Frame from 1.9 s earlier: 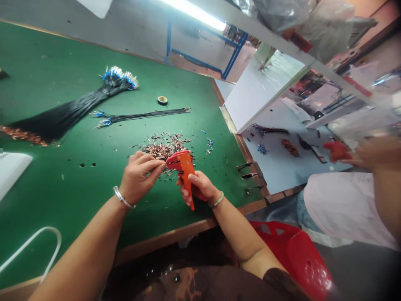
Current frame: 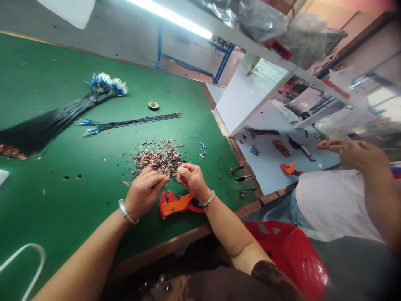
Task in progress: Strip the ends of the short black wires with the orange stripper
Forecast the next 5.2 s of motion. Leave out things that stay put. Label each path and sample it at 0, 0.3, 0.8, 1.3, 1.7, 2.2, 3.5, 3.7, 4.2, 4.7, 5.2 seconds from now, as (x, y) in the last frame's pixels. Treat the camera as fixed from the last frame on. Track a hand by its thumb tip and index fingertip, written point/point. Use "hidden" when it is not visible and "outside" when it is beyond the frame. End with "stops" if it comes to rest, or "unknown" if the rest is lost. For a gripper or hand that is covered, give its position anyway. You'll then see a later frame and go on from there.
orange and red wire stripper: (176, 205) (176, 205) (176, 205) (176, 205) (176, 205) (176, 203) (176, 172) (175, 173) (172, 173) (192, 162) (179, 171)
short black wire: (172, 178) (175, 179) (171, 176) (178, 178) (172, 177) (158, 168) (162, 176) (163, 177) (163, 178) (153, 167) (156, 165)
left hand: (167, 180)/(167, 184) (172, 181)/(174, 185) (166, 179)/(168, 182) (175, 183)/(175, 189) (169, 180)/(169, 182) (157, 171)/(157, 168) (161, 182)/(160, 187) (161, 183)/(161, 188) (161, 181)/(162, 187) (150, 173)/(155, 170) (149, 170)/(155, 166)
right hand: (178, 167)/(184, 177) (180, 168)/(189, 177) (180, 164)/(178, 180) (179, 168)/(186, 180) (185, 159)/(183, 173) (185, 217)/(185, 195) (171, 190)/(167, 181) (170, 192)/(166, 186) (167, 191)/(170, 190) (184, 179)/(180, 170) (181, 181)/(170, 185)

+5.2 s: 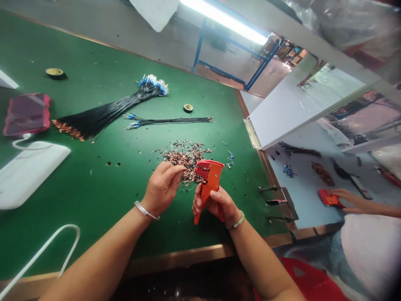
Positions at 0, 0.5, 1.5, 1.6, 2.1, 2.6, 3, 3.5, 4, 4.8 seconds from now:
short black wire: (189, 170) (188, 172) (178, 165) (182, 167) (185, 170) (180, 164) (187, 169) stops
left hand: (182, 173)/(188, 170) (182, 176)/(186, 174) (179, 171)/(178, 154) (179, 168)/(178, 155) (184, 173)/(180, 168) (179, 168)/(176, 162) (184, 173)/(181, 167) (186, 174)/(182, 169) (186, 173)/(184, 179) (186, 176)/(182, 175)

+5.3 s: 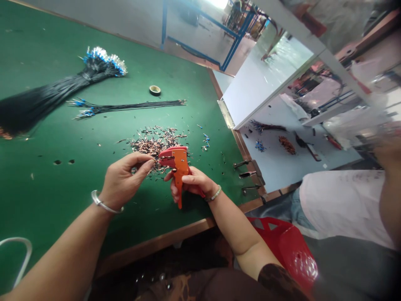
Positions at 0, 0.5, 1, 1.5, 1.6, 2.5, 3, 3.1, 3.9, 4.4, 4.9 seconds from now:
orange and red wire stripper: (180, 166) (170, 192) (165, 198) (165, 198) (165, 198) (165, 198) (165, 198) (163, 199) (175, 158) (172, 161) (172, 161)
short black wire: (157, 160) (142, 152) (168, 167) (175, 171) (175, 170) (156, 163) (154, 159) (148, 156) (153, 163) (159, 166) (160, 168)
left hand: (155, 164)/(154, 163) (141, 155)/(140, 155) (164, 171)/(164, 172) (168, 175)/(168, 178) (168, 175)/(168, 178) (158, 167)/(157, 170) (152, 162)/(151, 163) (147, 160)/(148, 161) (151, 166)/(152, 170) (156, 171)/(159, 174) (156, 172)/(158, 177)
right hand: (182, 179)/(167, 180) (174, 207)/(168, 184) (179, 170)/(177, 168) (183, 165)/(183, 175) (183, 165)/(183, 175) (215, 148)/(212, 160) (174, 194)/(179, 168) (171, 208)/(176, 179) (176, 175)/(164, 167) (173, 179)/(161, 169) (172, 179)/(162, 175)

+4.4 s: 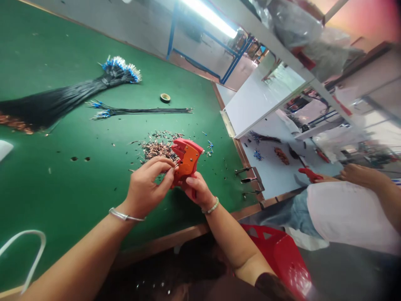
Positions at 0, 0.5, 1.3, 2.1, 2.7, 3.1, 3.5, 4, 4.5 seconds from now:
orange and red wire stripper: (187, 163) (186, 164) (203, 157) (193, 171) (193, 170) (192, 169) (192, 170) stops
short black wire: (176, 166) (177, 169) (172, 163) (172, 162) (167, 160) (166, 159) (165, 158) (167, 161) (168, 162)
left hand: (173, 171)/(176, 173) (174, 172)/(175, 177) (171, 166)/(170, 168) (167, 166)/(170, 163) (162, 156)/(162, 168) (163, 159)/(161, 165) (162, 158)/(161, 165) (164, 160)/(162, 169) (166, 161)/(164, 171)
right hand: (186, 179)/(174, 171) (186, 179)/(174, 176) (202, 170)/(188, 160) (193, 180)/(177, 183) (185, 179)/(180, 179) (189, 175)/(180, 176) (191, 180)/(179, 179) (193, 184)/(178, 183) (189, 182)/(177, 185)

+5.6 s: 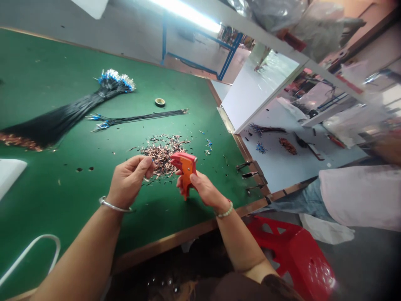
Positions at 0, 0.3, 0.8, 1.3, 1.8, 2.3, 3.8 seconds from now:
orange and red wire stripper: (187, 170) (176, 203) (177, 203) (177, 203) (177, 203) (177, 203) (187, 156)
short black wire: (153, 159) (157, 162) (173, 169) (169, 167) (180, 170) (179, 171) (160, 166)
left hand: (151, 160)/(152, 169) (155, 162)/(155, 173) (171, 170)/(169, 182) (166, 166)/(165, 175) (175, 171)/(173, 181) (172, 169)/(173, 178) (157, 167)/(159, 174)
right hand: (191, 174)/(177, 174) (179, 215)/(181, 192) (182, 161)/(182, 173) (189, 158)/(189, 155) (186, 164)/(186, 177) (198, 156)/(201, 169) (184, 176)/(174, 165)

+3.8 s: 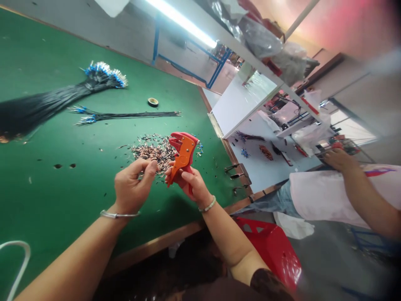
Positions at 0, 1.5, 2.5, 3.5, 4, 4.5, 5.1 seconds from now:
orange and red wire stripper: (184, 156) (175, 164) (191, 159) (180, 176) (180, 175) (180, 174) (189, 167)
short black wire: (157, 164) (166, 167) (150, 157) (161, 166) (160, 165) (160, 163) (152, 158)
left hand: (155, 164)/(156, 172) (163, 169)/(166, 174) (148, 157)/(150, 166) (159, 166)/(156, 177) (159, 165)/(156, 176) (159, 162)/(159, 174) (152, 158)/(151, 167)
right hand: (182, 174)/(170, 164) (174, 182)/(167, 179) (195, 170)/(179, 165) (181, 183)/(170, 192) (177, 185)/(166, 191) (175, 183)/(165, 188) (184, 170)/(172, 173)

